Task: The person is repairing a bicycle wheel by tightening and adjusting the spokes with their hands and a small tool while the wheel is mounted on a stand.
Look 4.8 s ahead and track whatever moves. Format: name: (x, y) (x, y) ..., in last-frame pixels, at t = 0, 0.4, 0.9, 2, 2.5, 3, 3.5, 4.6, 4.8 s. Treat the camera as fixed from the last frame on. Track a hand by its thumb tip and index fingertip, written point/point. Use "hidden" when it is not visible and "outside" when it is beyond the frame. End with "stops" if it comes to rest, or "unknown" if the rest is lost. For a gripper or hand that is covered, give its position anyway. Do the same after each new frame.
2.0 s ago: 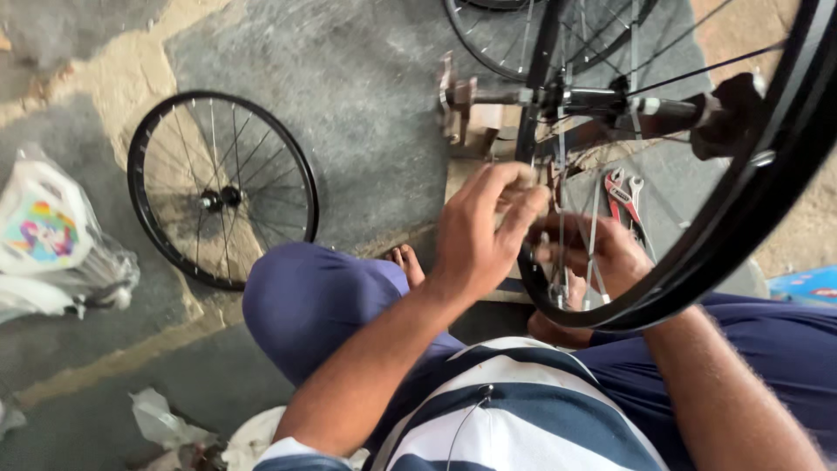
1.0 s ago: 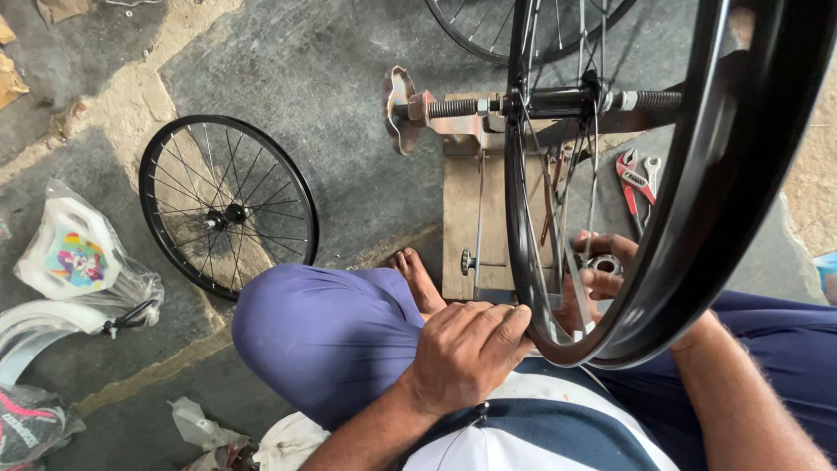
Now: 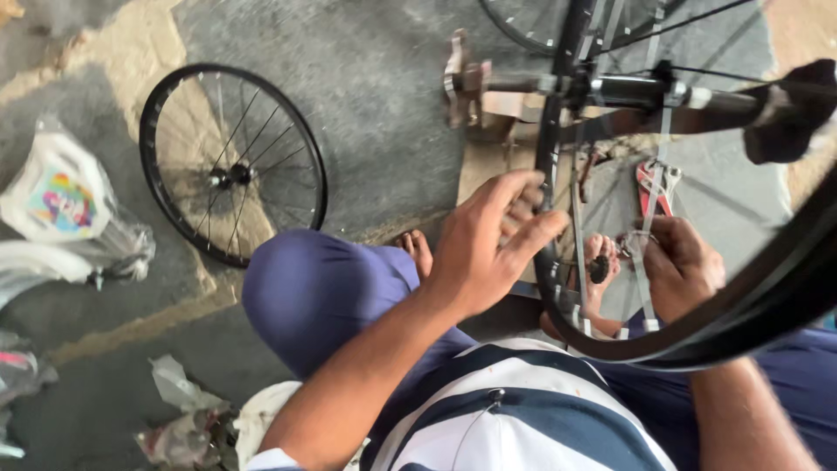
black spoked bicycle wheel: (625, 92) (683, 75) (688, 67) (675, 71) (671, 66) (672, 62) (654, 81) (659, 79) (659, 74)
small round metal spoke wrench: (633, 245) (594, 255) (599, 263) (632, 242) (594, 254) (588, 259) (582, 264) (627, 236) (589, 252)
left hand: (564, 227)/(540, 184) (606, 245)/(585, 176) (611, 240)/(589, 172) (591, 200)/(581, 167) (593, 222)/(592, 209) (612, 243)/(585, 205) (615, 280)/(588, 256) (580, 218)/(578, 202) (585, 224)/(584, 214)
right hand: (646, 240)/(645, 221) (614, 251)/(605, 234) (613, 251)/(603, 245) (646, 237)/(646, 218) (598, 251)/(598, 228) (570, 298)/(588, 278) (592, 314)/(598, 294) (624, 254)/(629, 221) (598, 261)/(594, 225)

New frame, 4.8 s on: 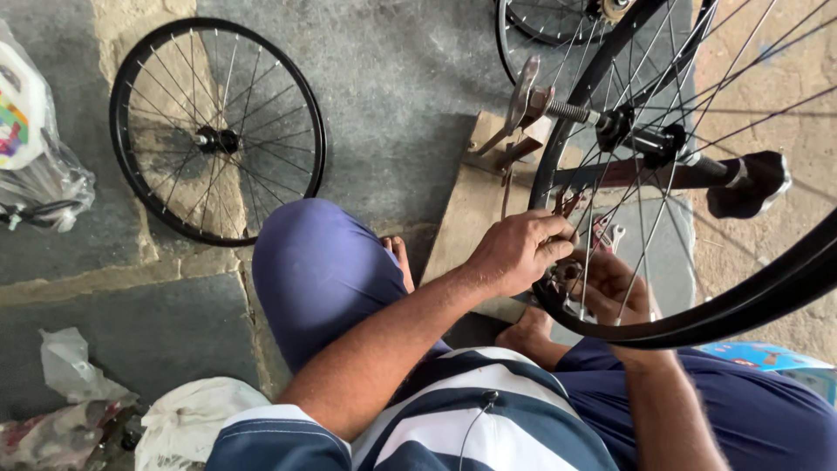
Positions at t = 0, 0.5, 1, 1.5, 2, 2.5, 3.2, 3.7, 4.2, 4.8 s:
black spoked bicycle wheel: (643, 137) (643, 131) (642, 137) (651, 134) (648, 130) (631, 147) (626, 159) (632, 149) (611, 167) (604, 149)
small round metal spoke wrench: (566, 276) (565, 273) (586, 293) (544, 228) (560, 266) (569, 299) (567, 318) (576, 307) (536, 281) (583, 253)
left hand: (573, 248)/(570, 241) (577, 279)/(564, 262) (586, 303)/(607, 291) (563, 247)/(550, 215) (569, 279)/(564, 258) (573, 303)/(584, 286) (571, 313)/(569, 305) (570, 313)/(589, 296) (547, 296)/(534, 257) (529, 335)/(536, 318)
right hand: (575, 283)/(572, 254) (582, 294)/(586, 276) (597, 337)/(600, 325) (595, 329)/(597, 315) (599, 335)/(610, 316) (613, 350)/(619, 329) (603, 355)/(604, 338) (615, 347)/(623, 328) (541, 320)/(538, 269) (576, 276)/(585, 243)

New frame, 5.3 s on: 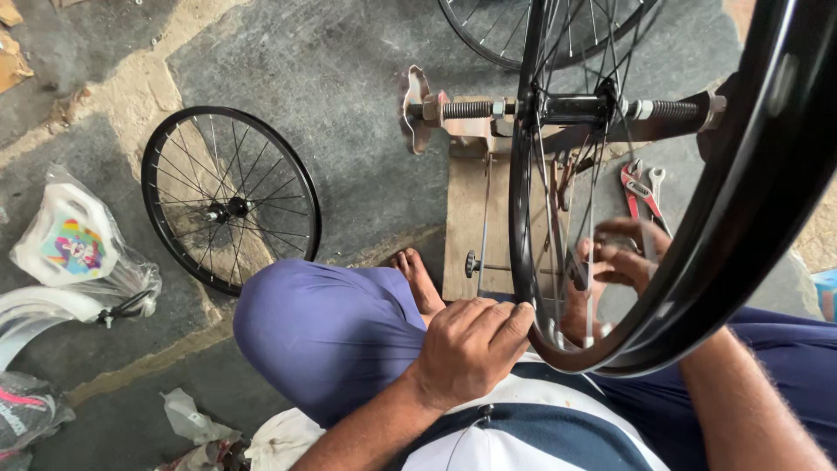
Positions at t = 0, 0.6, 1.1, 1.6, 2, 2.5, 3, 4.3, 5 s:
black spoked bicycle wheel: (570, 107) (574, 116) (575, 115) (568, 118) (573, 117) (615, 98) (637, 87) (639, 73) (631, 77)
small round metal spoke wrench: (615, 249) (601, 286) (599, 291) (590, 287) (617, 245) (582, 252) (574, 259) (586, 243) (579, 252)
left hand: (530, 333)/(526, 305) (530, 339)/(528, 307) (542, 351)/(533, 312) (572, 386)/(554, 338) (542, 234)/(520, 187) (561, 216)/(575, 185) (573, 210)/(564, 158) (585, 216)/(579, 177) (581, 219)/(571, 174)
right hand: (602, 252)/(607, 227) (584, 288)/(587, 262) (604, 268)/(604, 281) (572, 327)/(583, 253) (617, 239)/(615, 231) (597, 256)/(594, 232) (582, 265)/(576, 235) (598, 249)/(587, 227) (564, 247)/(583, 236)

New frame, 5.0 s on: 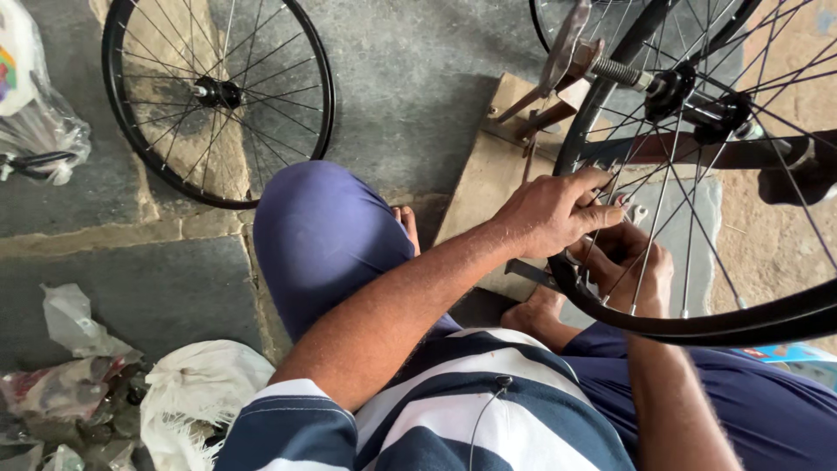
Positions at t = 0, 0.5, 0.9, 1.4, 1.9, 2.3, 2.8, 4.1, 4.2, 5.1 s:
black spoked bicycle wheel: (700, 105) (702, 105) (699, 121) (692, 110) (690, 112) (680, 115) (653, 129) (558, 147) (560, 156) (693, 155)
small round metal spoke wrench: (583, 251) (622, 287) (622, 277) (621, 265) (621, 255) (577, 250) hidden (574, 272) (568, 275) (567, 267)
left hand: (619, 216)/(606, 177) (662, 231)/(624, 240) (629, 230)/(614, 193) (629, 229)/(609, 208) (592, 222)/(594, 213) (596, 233)/(600, 217) (565, 271)/(557, 242) (493, 288)/(478, 274) (499, 285)/(482, 271) (628, 262)/(611, 213)
right hand: (574, 243)/(589, 239) (654, 296)/(624, 256) (603, 230)/(591, 219) (580, 269)/(590, 251) (623, 258)/(625, 237) (582, 254)/(586, 236) (579, 280)/(576, 268) (578, 271)/(586, 262) (570, 275)/(579, 265) (569, 269)/(577, 261)

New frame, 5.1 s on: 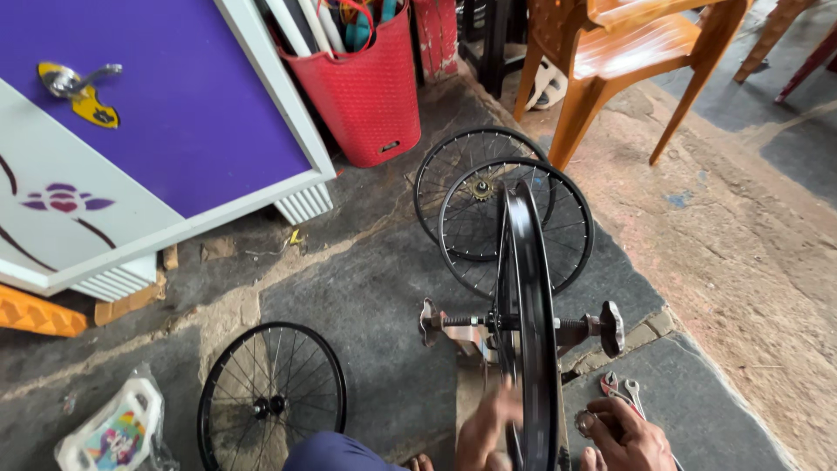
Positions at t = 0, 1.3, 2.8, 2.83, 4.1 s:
black spoked bicycle wheel: (521, 322) (521, 304) (506, 297) (514, 296) (548, 281)
small round metal spoke wrench: (586, 423) hidden (576, 399) (570, 402) (559, 417)
left hand: (502, 406)/(507, 373) outside/(498, 462) (483, 388)/(489, 379) (491, 382)/(494, 368) (547, 381)/(543, 363)
right hand: (587, 424)/(595, 413) (586, 430)/(592, 449) (593, 416)/(581, 397) (587, 416)/(577, 394) (570, 414)/(554, 383)

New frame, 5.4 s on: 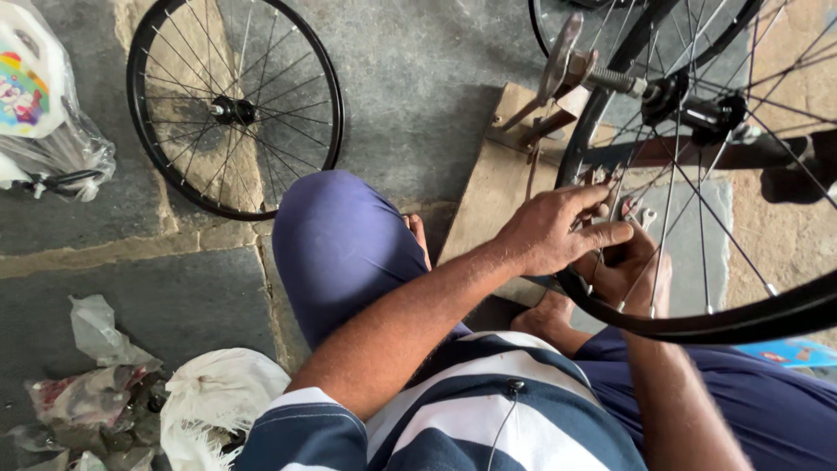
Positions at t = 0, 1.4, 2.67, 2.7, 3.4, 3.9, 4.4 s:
small round metal spoke wrench: (588, 255) (593, 255) (610, 274) (605, 273) (592, 251) (590, 254) (587, 256)
left hand: (633, 234)/(612, 200) (605, 274)/(597, 245) (618, 297)/(628, 276) (616, 300)/(621, 275) (597, 226)/(591, 213) (603, 253)/(587, 234) (611, 273)/(579, 242)
right hand: (578, 251)/(596, 244) (610, 280)/(613, 255) (656, 333)/(646, 303) (660, 329)/(640, 297) (599, 260)/(597, 232) (598, 301)/(609, 283) (593, 316)/(598, 291)

